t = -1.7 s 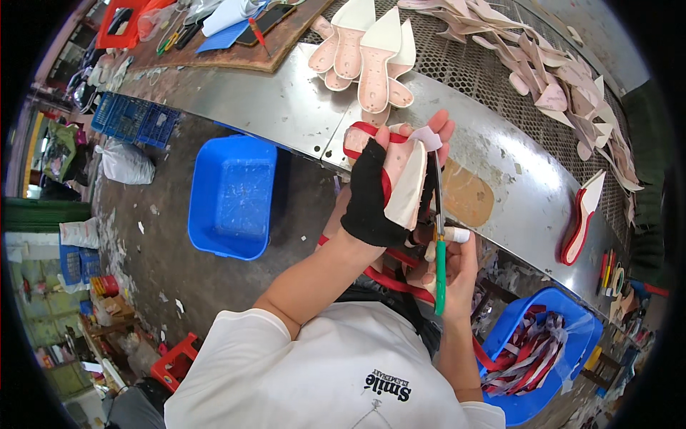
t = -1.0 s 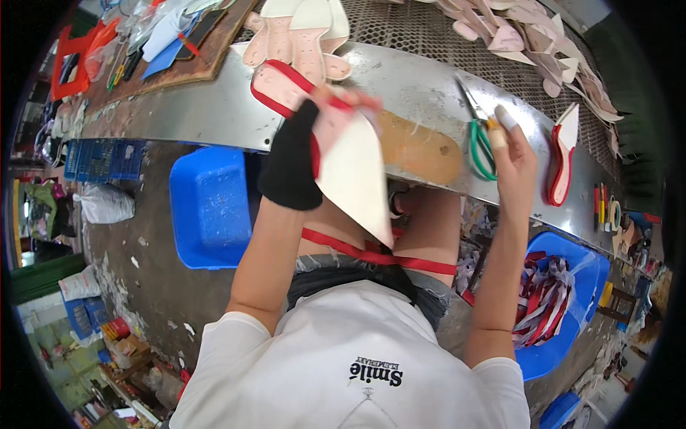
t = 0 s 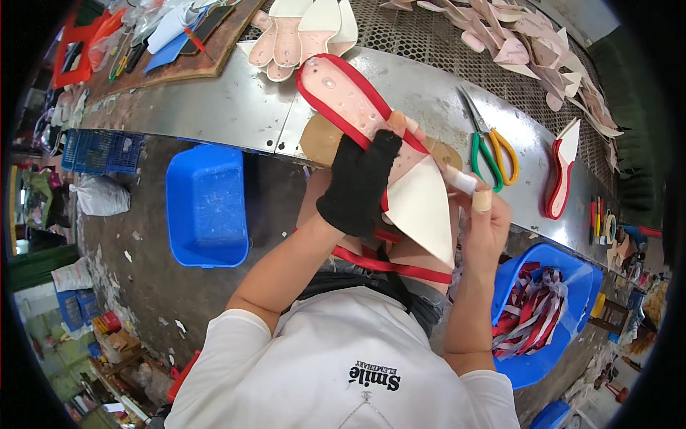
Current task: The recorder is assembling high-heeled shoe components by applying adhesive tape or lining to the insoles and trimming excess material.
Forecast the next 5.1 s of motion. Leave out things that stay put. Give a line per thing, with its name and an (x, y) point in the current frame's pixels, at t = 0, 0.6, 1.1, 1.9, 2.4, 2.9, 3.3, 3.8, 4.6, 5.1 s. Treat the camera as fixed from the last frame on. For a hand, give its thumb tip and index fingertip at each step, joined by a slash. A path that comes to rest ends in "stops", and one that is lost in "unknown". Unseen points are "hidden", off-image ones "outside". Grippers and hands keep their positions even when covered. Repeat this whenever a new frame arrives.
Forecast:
pink insole with pointed white toe: (388, 156) (405, 160) (413, 192) (414, 211) (429, 164) (424, 158) (436, 155) (438, 156) (410, 121) (493, 116)
left hand: (395, 118)/(412, 141) (420, 130)/(409, 130) (437, 192)/(415, 190) (424, 186)/(443, 215) (413, 160)/(418, 120) (417, 158)/(415, 115) (419, 195)/(415, 175) (427, 196)/(418, 174) (401, 131)/(405, 125) (394, 139)/(432, 137)
right hand: (468, 184)/(448, 167) (427, 165)/(436, 169) (454, 125)/(459, 143) (471, 106)/(447, 112) (427, 161)/(420, 159) (456, 122)/(456, 116) (499, 110)/(493, 102) (471, 104)/(493, 73) (409, 175)/(417, 169) (491, 145)/(499, 134)

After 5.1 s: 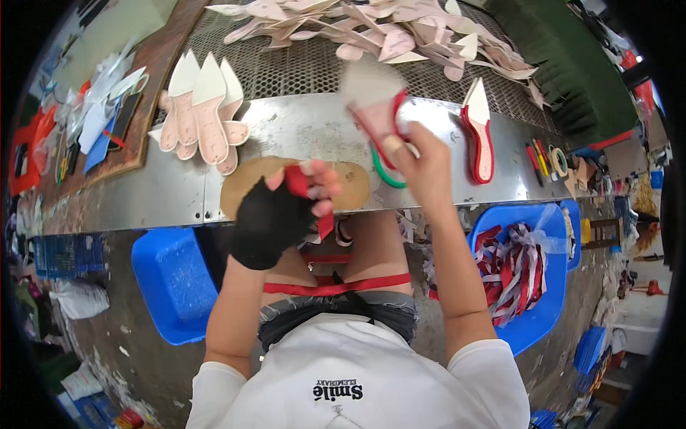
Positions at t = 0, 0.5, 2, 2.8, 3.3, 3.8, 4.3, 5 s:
pink insole with pointed white toe: (382, 118) (447, 128) stops
pink insole with pointed white toe: (209, 109) (209, 109) (213, 109) (254, 187) (273, 184) (264, 185) (262, 187) (264, 191)
short red binding strip: (305, 191) (287, 160) (189, 281) (296, 190) (340, 174) (330, 172) (273, 159) (300, 217)
left hand: (284, 180)/(317, 166) (253, 107)/(273, 99) (195, 266)/(224, 262) (308, 208)/(317, 209) (239, 168)/(221, 158) (250, 172)/(244, 151) (253, 174)/(244, 160) (252, 172)/(249, 156)
right hand: (387, 146)/(394, 132) (380, 170)/(381, 147) (223, 106)/(244, 90) (321, 198)/(308, 176) (339, 179)/(338, 178) (324, 175)/(320, 166) (277, 159)/(278, 154) (273, 168)/(273, 159)

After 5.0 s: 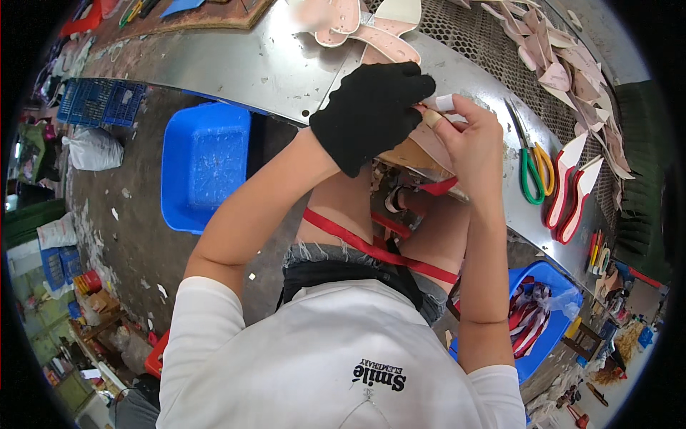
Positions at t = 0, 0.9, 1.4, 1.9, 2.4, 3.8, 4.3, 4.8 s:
pink insole with pointed white toe: (429, 139) (439, 146) (441, 155) (442, 154) (448, 158) (407, 200) (412, 188) (423, 184)
short red binding strip: (437, 186) (439, 187) (478, 168) (470, 165) (467, 160) (484, 180) (487, 182) (479, 169)
left hand: (414, 109)/(422, 90) (427, 120)/(442, 110) (430, 142)/(443, 125) (429, 139)/(444, 124) (425, 139)/(428, 135) (426, 200)/(411, 209) (429, 197)/(392, 203) (438, 189)/(398, 192)
right hand: (430, 117)/(433, 108) (450, 148)/(451, 138) (469, 174)/(475, 165) (476, 181)/(483, 169) (482, 178)/(488, 170) (528, 198)/(519, 162) (534, 218)/(528, 179) (504, 178)/(480, 176)

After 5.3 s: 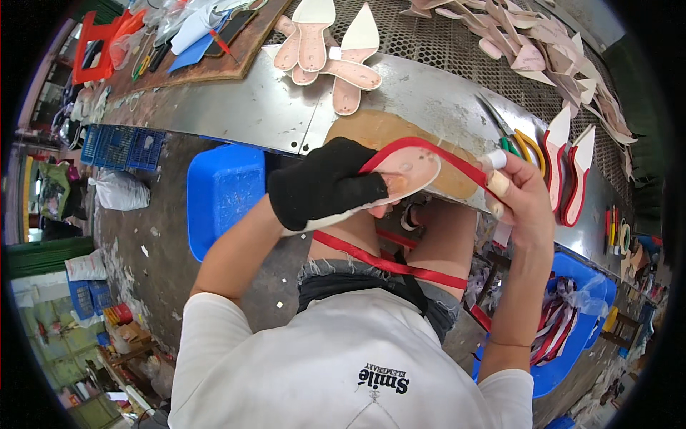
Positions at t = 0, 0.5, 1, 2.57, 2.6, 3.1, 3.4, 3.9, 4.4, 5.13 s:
green and yellow scissors: (511, 139) (511, 139) (511, 139) (511, 139) (511, 139) (511, 139) (510, 138) (431, 235) (500, 182) (506, 143)
pink insole with pointed white toe: (375, 189) (406, 177) (409, 169) (395, 172) (394, 174) (396, 183) (383, 177) (378, 187) (382, 184) (436, 171)
short red binding strip: (429, 146) (418, 103) (406, 84) (362, 78) (360, 79) (365, 94) (356, 105) (349, 119) (338, 87) (445, 68)
left hand: (395, 186)/(385, 200) (404, 136)/(411, 135) (402, 115)/(408, 96) (404, 134)/(407, 134) (404, 136)/(406, 134) (404, 137)/(408, 138) (369, 125)/(393, 135) (357, 135)/(384, 142) (374, 134)/(398, 153) (430, 166)/(427, 155)
right hand: (484, 176)/(475, 165) (448, 177)/(451, 173) (435, 165)/(443, 159) (461, 184)/(455, 162) (467, 181)/(460, 159) (466, 154)/(462, 141) (526, 165)/(532, 151) (409, 265)/(439, 237) (499, 204)/(516, 203) (444, 176)/(448, 182)

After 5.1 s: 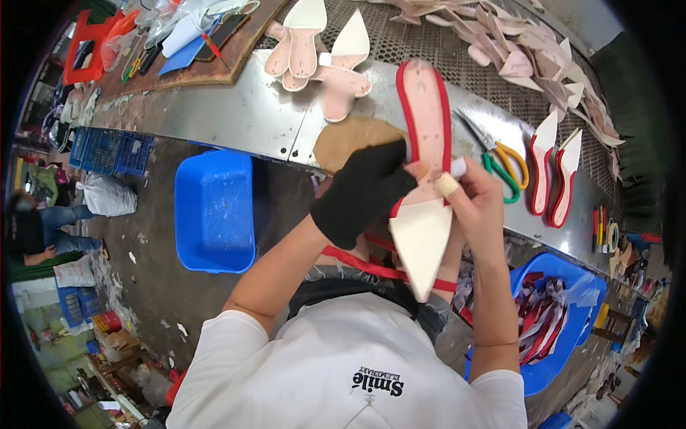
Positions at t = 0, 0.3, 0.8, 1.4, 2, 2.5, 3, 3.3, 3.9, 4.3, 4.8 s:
pink insole with pointed white toe: (427, 177) (413, 203) (410, 214) (406, 220) (419, 230) (420, 175) (418, 174) (425, 172) (435, 170) (432, 174) (421, 147)
short red binding strip: (437, 75) (446, 121) (455, 149) (460, 156) (471, 163) (445, 99) (457, 114) (459, 128) (480, 123) (481, 116) (467, 68)
left hand: (421, 172)/(418, 160) (427, 184)/(418, 185) (425, 210)/(417, 201) (428, 213)/(421, 197) (426, 223)/(433, 217) (418, 174)/(416, 140) (413, 182)/(413, 138) (420, 187)/(413, 144) (425, 208)/(415, 187) (421, 214)/(422, 191) (418, 171)/(419, 165)
right hand: (435, 182)/(439, 187) (429, 195)/(440, 206) (459, 161)/(459, 174) (442, 158)/(452, 159) (458, 181)/(432, 148) (447, 162)/(452, 147) (446, 142)/(448, 141) (469, 132)/(461, 131) (450, 131)/(487, 97) (457, 124)/(483, 97) (464, 137)/(452, 141)

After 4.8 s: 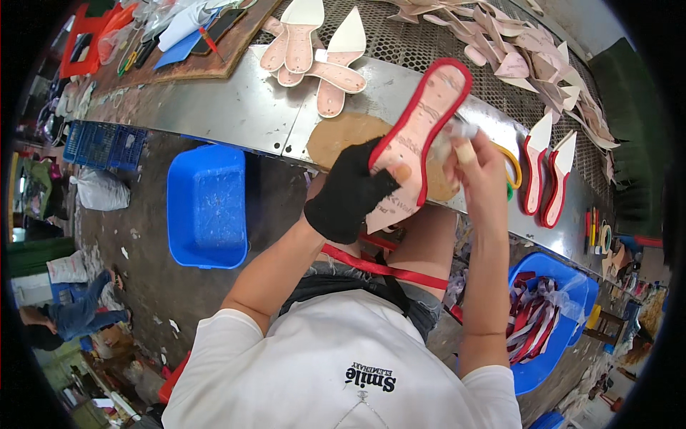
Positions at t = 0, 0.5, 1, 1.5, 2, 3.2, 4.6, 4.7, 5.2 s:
pink insole with pointed white toe: (413, 145) (400, 151) (428, 138) (537, 154) (539, 161) stops
short red binding strip: (461, 66) (451, 77) (443, 180) (528, 155) (530, 191) stops
long red ribbon: (381, 269) (381, 269) (381, 269) (381, 269) (381, 269) (321, 265) (380, 280) (359, 275) (349, 275)
left hand: (409, 168)/(410, 162) (380, 146)/(394, 147) (402, 147)/(401, 153) (365, 198)/(375, 192) (301, 257)/(304, 262) (276, 240)/(270, 233) (370, 276)/(376, 254) (347, 268)/(353, 250) (306, 271)/(294, 258)
right hand: (457, 136)/(444, 139) (432, 169)/(447, 145) (429, 187)/(448, 157) (530, 172)/(543, 171) (474, 173)/(485, 153) (397, 221)/(367, 213) (484, 257)/(414, 183) unknown

